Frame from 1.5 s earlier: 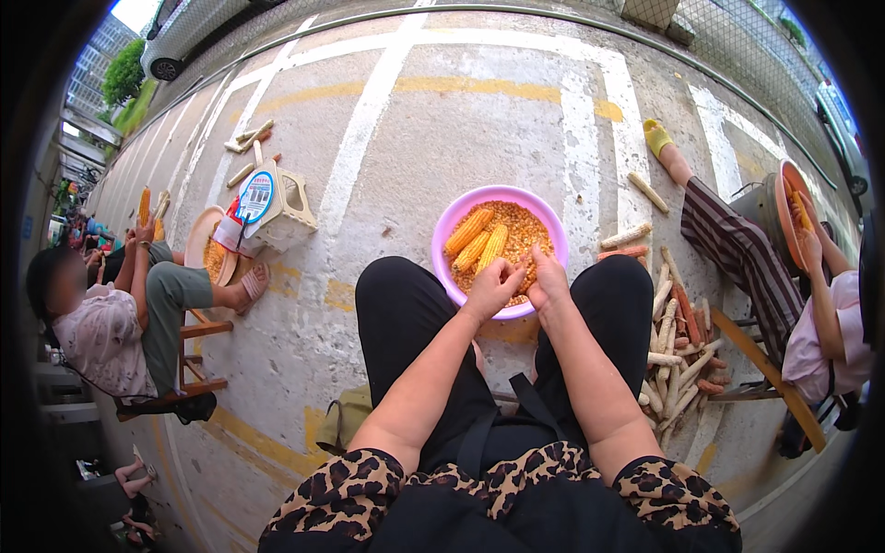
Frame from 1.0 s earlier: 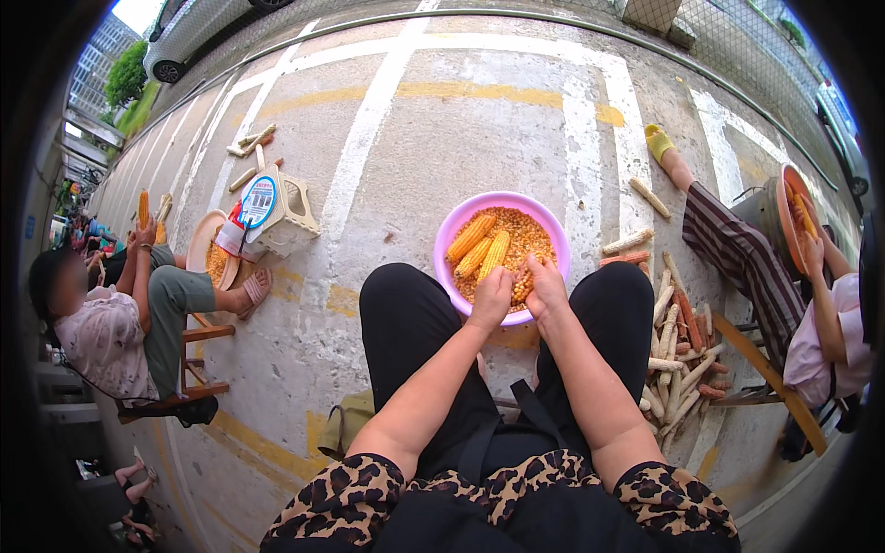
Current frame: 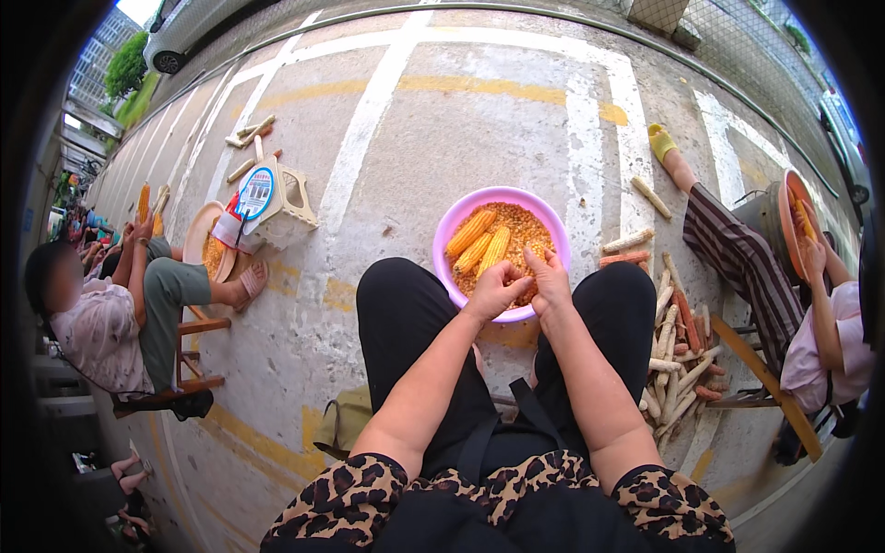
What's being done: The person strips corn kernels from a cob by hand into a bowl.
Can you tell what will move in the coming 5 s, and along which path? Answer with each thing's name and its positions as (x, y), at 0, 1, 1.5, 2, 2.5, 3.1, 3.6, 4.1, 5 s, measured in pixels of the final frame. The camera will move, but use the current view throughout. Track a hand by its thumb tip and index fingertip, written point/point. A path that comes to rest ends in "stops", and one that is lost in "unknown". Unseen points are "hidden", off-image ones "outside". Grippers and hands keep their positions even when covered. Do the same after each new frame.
partly shelled corn cob: (530, 281) (530, 281) (538, 269) (516, 246) (486, 277) (489, 278) (486, 282) (498, 274) (502, 277)
left hand: (530, 280)/(520, 283) (527, 278)/(523, 282) (507, 257)/(507, 250) (503, 253)/(504, 242) (464, 237)/(489, 247) (471, 242)/(494, 244) (470, 248)/(491, 248) (480, 247)/(497, 244) (500, 247)/(516, 241)
right hand: (527, 249)/(537, 245) (529, 249)/(532, 245) (548, 240)/(543, 236) (545, 239)/(548, 231) (500, 264)/(498, 273) (500, 271)/(501, 274) (493, 280)/(497, 280) (539, 257)/(535, 257) (538, 226)/(536, 243)

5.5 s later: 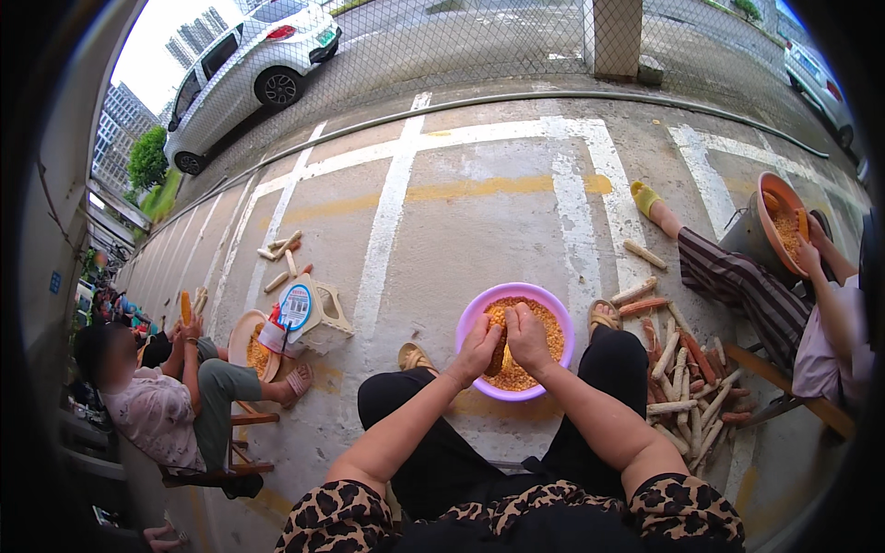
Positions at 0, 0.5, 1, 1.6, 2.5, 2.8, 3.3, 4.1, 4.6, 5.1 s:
partly shelled corn cob: (496, 346) (499, 326) (501, 317) (501, 325) stops
left hand: (498, 325)/(504, 319) (491, 302)/(505, 298) (488, 293)/(505, 295) (495, 303)/(506, 304) (490, 292)/(507, 290) (491, 293)/(506, 291) (488, 290)/(507, 290) (486, 296)/(503, 295) (492, 296)/(508, 295) (493, 300)/(507, 299)
right hand: (509, 310)/(512, 319) (510, 294)/(513, 298) (503, 289)/(508, 292) (507, 292)/(512, 304) (508, 294)/(511, 300) (502, 303)/(511, 307) (499, 306)/(510, 306) (499, 318)/(508, 317) (498, 310)/(508, 314) (502, 311)/(509, 317)

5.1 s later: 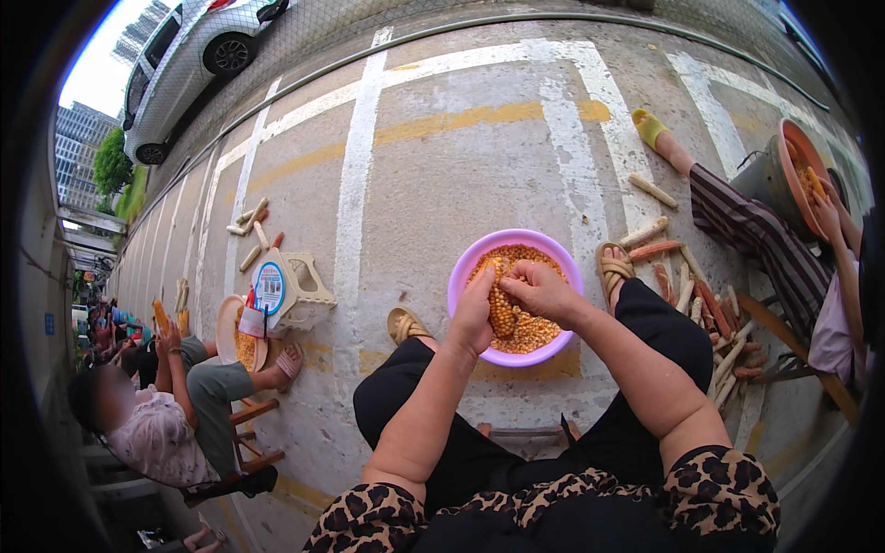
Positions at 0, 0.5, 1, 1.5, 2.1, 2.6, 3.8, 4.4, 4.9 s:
left hand: (489, 266)/(506, 262) (468, 258)/(487, 257) (472, 254)/(496, 256) (472, 258)/(496, 257) (474, 257)/(499, 255) (466, 256)/(490, 254) (458, 263)/(481, 259) (473, 261)/(493, 257) (480, 261)/(497, 260)
right hand: (502, 281)/(511, 288) (521, 302)/(528, 300) (489, 292)/(506, 302) (498, 293)/(506, 292) (496, 293)/(509, 296) (494, 291)/(504, 294) (499, 290)/(500, 296) (499, 281)/(508, 292) (507, 279)/(511, 285)

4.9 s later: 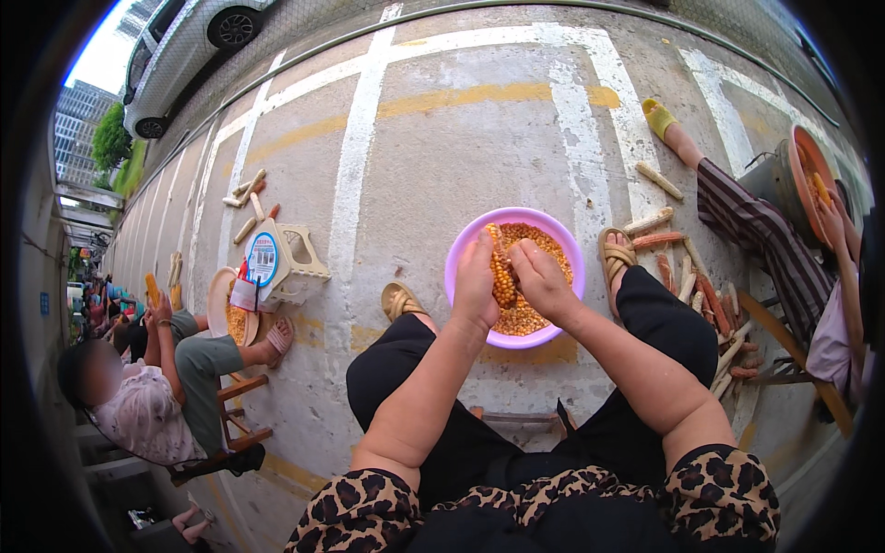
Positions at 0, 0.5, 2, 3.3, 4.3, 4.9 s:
left hand: (483, 233)/(501, 234) (477, 233)/(496, 232) (462, 240)/(485, 238) (484, 238)/(499, 236) (486, 239)/(507, 236) (491, 246)/(505, 239)

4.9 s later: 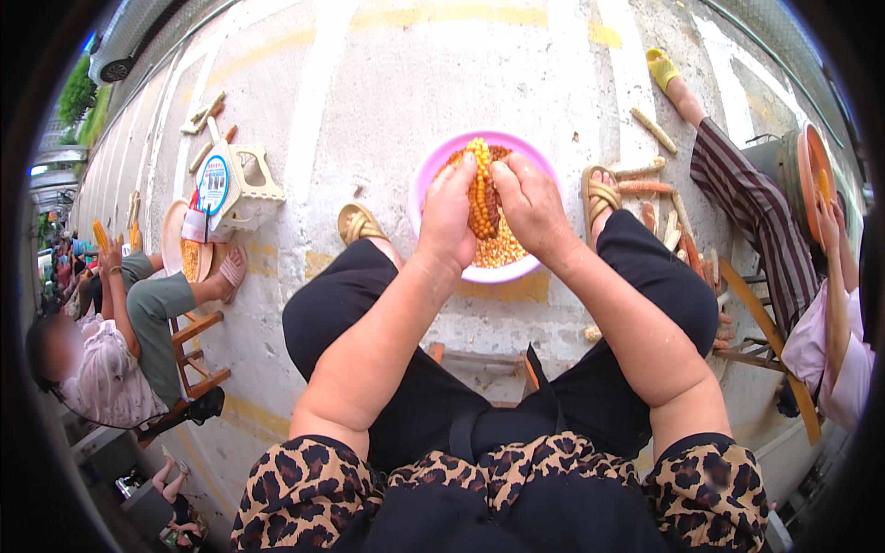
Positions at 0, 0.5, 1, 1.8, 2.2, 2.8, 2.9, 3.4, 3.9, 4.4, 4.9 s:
left hand: (468, 159)/(486, 153) (470, 161)/(488, 157) (477, 168)/(491, 164) (477, 175)/(491, 175) (477, 175)/(488, 172) (483, 176)/(490, 175) (486, 179)/(493, 178) (495, 177)/(494, 174) (497, 186)/(492, 179) (496, 189)/(489, 180) (495, 183)/(494, 174)
right hand: (495, 167)/(502, 175) (495, 168)/(499, 176) (497, 167)/(507, 177) (503, 167)/(507, 168) (496, 155)/(499, 169) (502, 155)/(502, 166) (505, 151)/(503, 166) (505, 150)/(505, 164) (502, 161)/(507, 172) (500, 161)/(503, 175) (507, 159)/(507, 168)

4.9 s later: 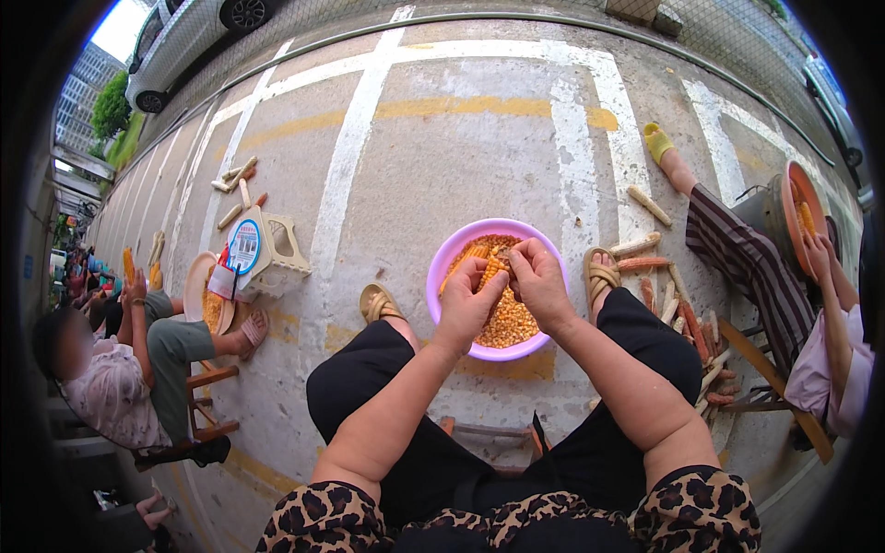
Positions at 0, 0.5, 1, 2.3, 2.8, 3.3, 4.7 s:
left hand: (501, 273)/(501, 265) (489, 269)/(500, 272) (475, 268)/(489, 263) (487, 268)/(496, 264) (481, 265)/(497, 263) stops
right hand: (511, 252)/(511, 260) (506, 255)/(512, 261) (494, 263)/(498, 273) (499, 263)/(504, 271) (493, 270)/(508, 272) (494, 266)/(500, 271) (490, 275)/(499, 271)

